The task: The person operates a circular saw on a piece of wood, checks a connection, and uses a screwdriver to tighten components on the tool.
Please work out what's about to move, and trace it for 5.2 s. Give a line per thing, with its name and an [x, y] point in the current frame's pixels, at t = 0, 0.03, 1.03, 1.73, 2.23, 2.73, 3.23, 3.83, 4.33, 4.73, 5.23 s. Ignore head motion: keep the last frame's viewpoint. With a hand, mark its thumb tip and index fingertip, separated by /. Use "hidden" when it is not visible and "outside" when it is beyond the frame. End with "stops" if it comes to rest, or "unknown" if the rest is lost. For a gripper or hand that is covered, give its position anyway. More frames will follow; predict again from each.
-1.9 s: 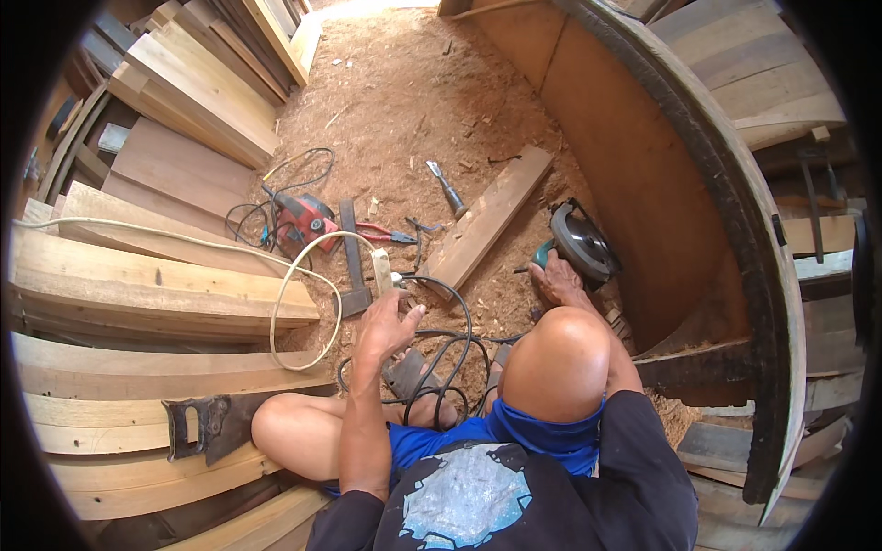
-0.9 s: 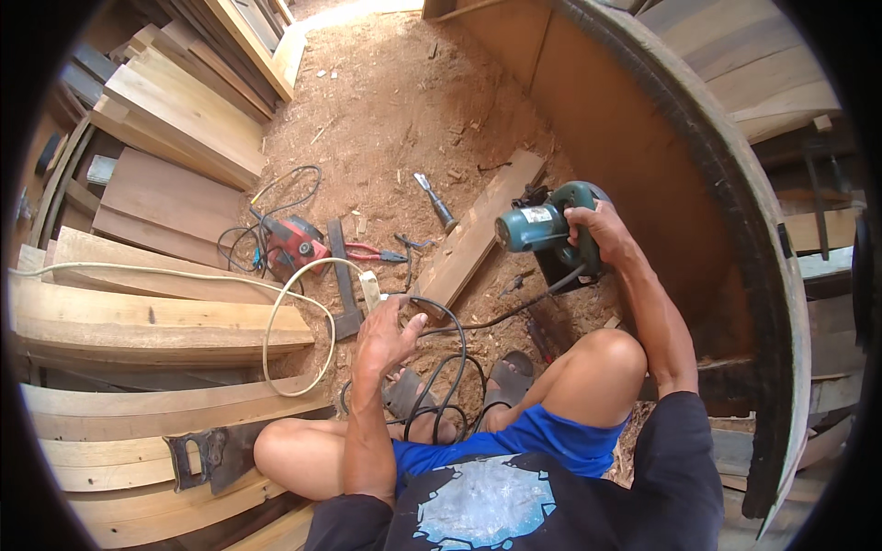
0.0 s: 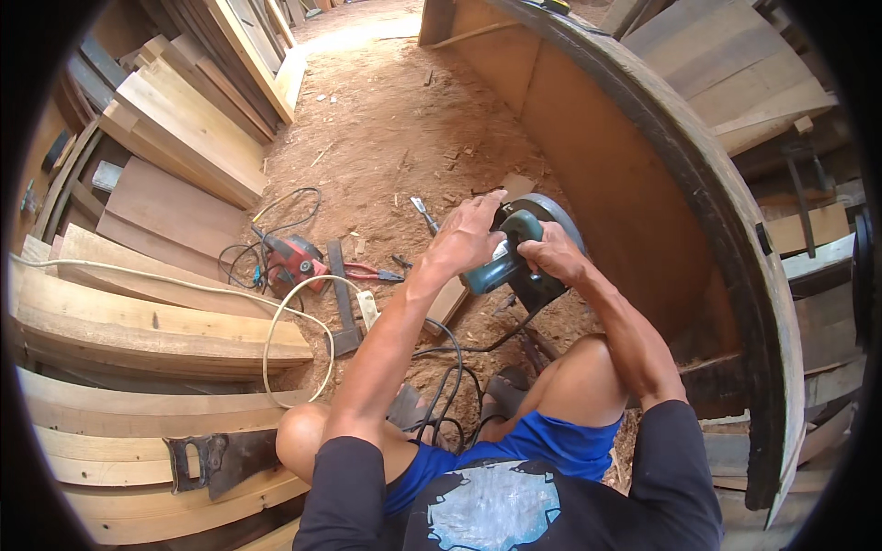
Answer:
teal circular saw with grey blade guard: [524, 253] [524, 253] [531, 266] [528, 262] [531, 264] [530, 270] [530, 272] [528, 272] [527, 275] [532, 273] [544, 266]
left hand: [500, 234]/[501, 191] [502, 235]/[504, 192] [520, 250]/[534, 222] [508, 243]/[520, 203] [523, 246]/[537, 214] [526, 252]/[535, 229] [502, 239]/[515, 193] [524, 254]/[538, 223] [519, 225]/[520, 203] [518, 253]/[513, 245] [542, 260]/[548, 246]
right hand: [524, 249]/[520, 248] [523, 249]/[520, 249] [531, 262]/[530, 260] [535, 230]/[533, 250] [534, 228]/[532, 254] [531, 240]/[533, 268] [542, 228]/[527, 262] [547, 226]/[531, 261] [546, 228]/[525, 262] [546, 222]/[527, 257] [550, 216]/[531, 248]

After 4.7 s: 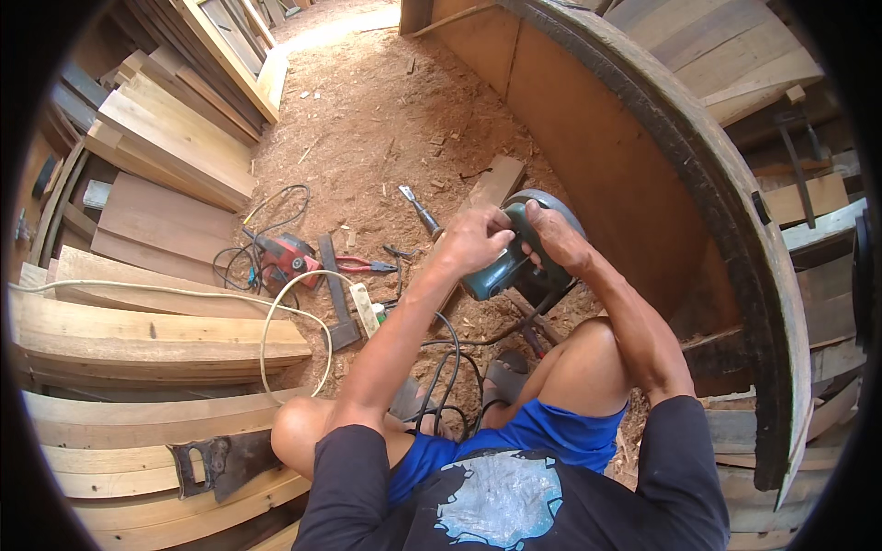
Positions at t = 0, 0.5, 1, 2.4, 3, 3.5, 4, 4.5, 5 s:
teal circular saw with grey blade guard: [524, 253] [536, 246] [535, 239] [510, 252] [510, 254] [505, 256] [513, 251] stops
left hand: [509, 234]/[504, 226] [534, 240]/[539, 226] [504, 217]/[504, 186] [499, 233]/[493, 208] [506, 237]/[503, 213] [506, 242]/[506, 224] [508, 236]/[516, 208] [515, 234]/[528, 206] [512, 234]/[526, 208]
right hand: [534, 201]/[518, 238] [539, 194]/[523, 229] [520, 216]/[527, 231] [519, 238]/[517, 214] [515, 239]/[526, 223] [532, 250]/[521, 234] [521, 248]/[524, 250] [529, 247]/[534, 251] [527, 247]/[533, 252]

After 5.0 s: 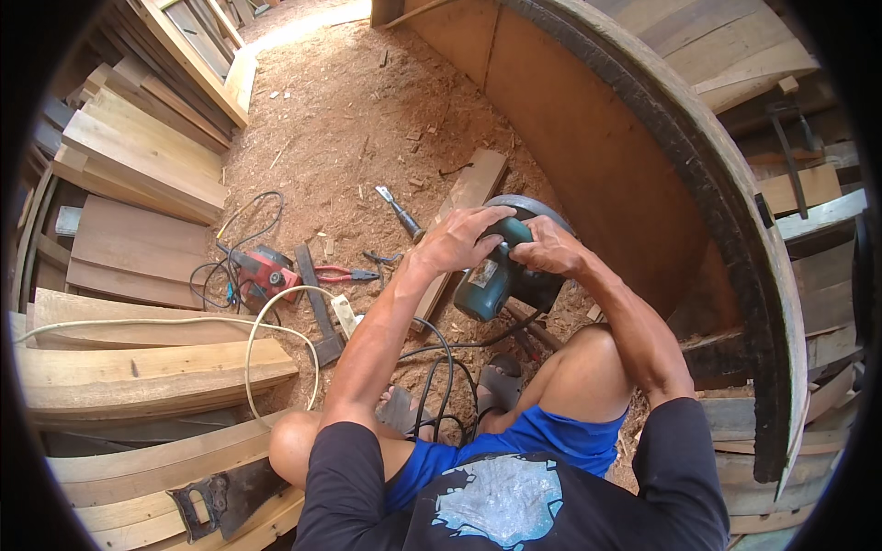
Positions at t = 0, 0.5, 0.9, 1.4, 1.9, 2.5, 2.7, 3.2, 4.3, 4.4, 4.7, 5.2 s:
teal circular saw with grey blade guard: [507, 258] [509, 257] [509, 257] [510, 258] [512, 257] [513, 257] [512, 255] [513, 256] [516, 244] [520, 237] [515, 230] [502, 220]
left hand: [499, 240]/[514, 211] [501, 239]/[515, 211] [500, 238]/[514, 212] [499, 240]/[514, 213] [501, 238]/[516, 211] [498, 233]/[510, 204] [491, 218]/[496, 181] [509, 240]/[514, 209] [509, 232]/[492, 221] [515, 230]/[503, 217] [511, 226]/[505, 213] [481, 218]/[484, 223]
right hand: [515, 253]/[522, 257] [517, 253]/[522, 257] [517, 253]/[525, 258] [518, 253]/[526, 259] [519, 252]/[526, 258] [519, 252]/[524, 256] [519, 249]/[524, 252] [519, 251]/[522, 252] [500, 242]/[502, 238] [503, 238]/[504, 227] [505, 230]/[505, 218] [485, 235]/[492, 224]

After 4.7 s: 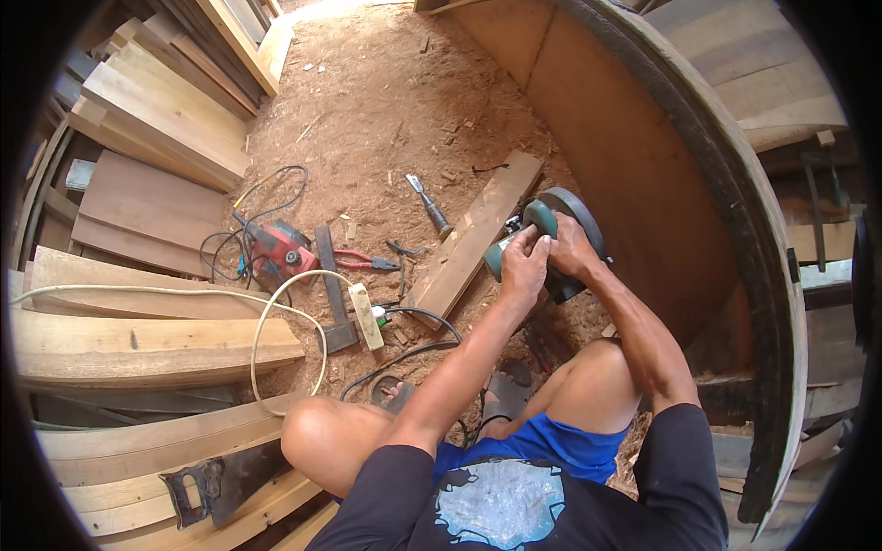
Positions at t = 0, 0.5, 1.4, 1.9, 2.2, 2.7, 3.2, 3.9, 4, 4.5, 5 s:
teal circular saw with grey blade guard: [549, 241] [536, 228] [515, 223] [516, 228] [515, 227] [519, 229] [519, 229] [520, 227] [524, 225] [523, 206] [531, 205]
left hand: [546, 236]/[540, 222] [515, 223]/[516, 228] [473, 233]/[482, 236] [479, 242]/[483, 254] [477, 242]/[484, 250] [474, 247]/[485, 253] [476, 245]/[485, 258] [475, 242]/[486, 247] [476, 236]/[487, 241] [490, 208]/[483, 191] [512, 186]/[513, 163]
right hand: [538, 240]/[539, 227] [517, 241]/[525, 230] [493, 265]/[495, 244] [500, 264]/[498, 255] [500, 270]/[497, 256] [501, 275]/[499, 258] [498, 274]/[500, 259] [504, 267]/[501, 254] [503, 261]/[501, 249] [520, 225]/[515, 205] [527, 203]/[527, 192]

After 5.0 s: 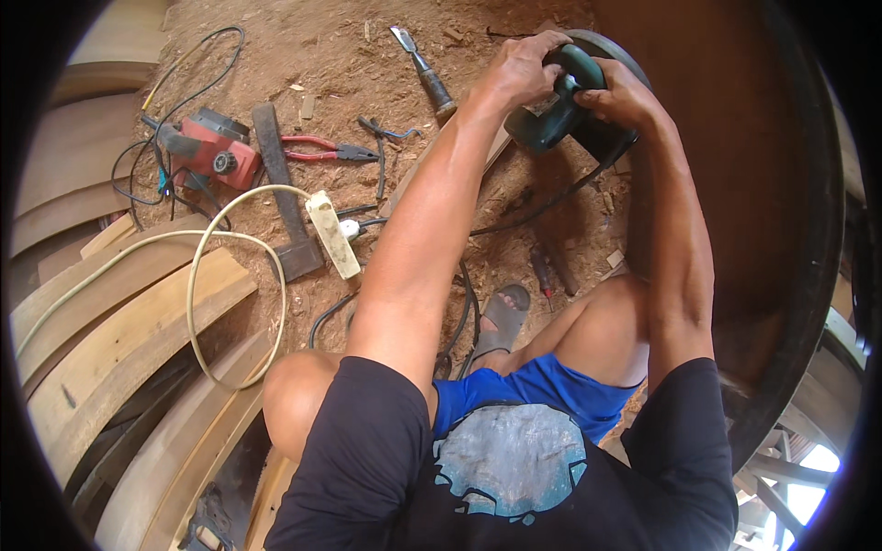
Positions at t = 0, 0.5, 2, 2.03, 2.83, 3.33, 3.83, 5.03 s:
teal circular saw with grey blade guard: [579, 99] [575, 90] [579, 92] [579, 92] [578, 93] [585, 90] [583, 91] [582, 80]
left hand: [558, 66]/[566, 37] [569, 60]/[574, 28] [571, 63]/[575, 35] [571, 63]/[576, 35] [569, 64]/[574, 36] [569, 66]/[577, 43] [576, 56]/[582, 46] [562, 58]/[570, 32]
right hand: [574, 95]/[572, 79] [581, 89]/[578, 77] [582, 94]/[579, 81] [582, 94]/[579, 81] [582, 95]/[579, 83] [582, 91]/[587, 75] [582, 75]/[602, 67] [587, 81]/[600, 67]

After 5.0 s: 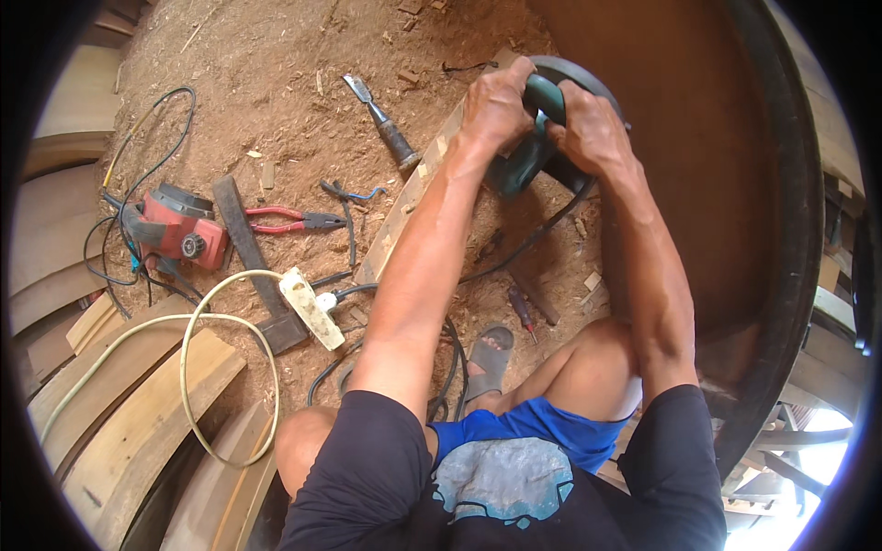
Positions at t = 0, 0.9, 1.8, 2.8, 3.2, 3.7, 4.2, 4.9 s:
left hand: [526, 103]/[533, 73] [531, 99]/[546, 64] [530, 96]/[544, 65] [533, 98]/[544, 66] [519, 88]/[516, 58] [512, 81]/[518, 47] [533, 94]/[536, 83] [538, 110]/[545, 85]
right hand: [554, 125]/[566, 108] [555, 118]/[565, 101] [555, 118]/[566, 101] [555, 119]/[565, 100] [554, 117]/[563, 100] [542, 104]/[557, 95] [549, 108]/[570, 99] [558, 115]/[566, 91]

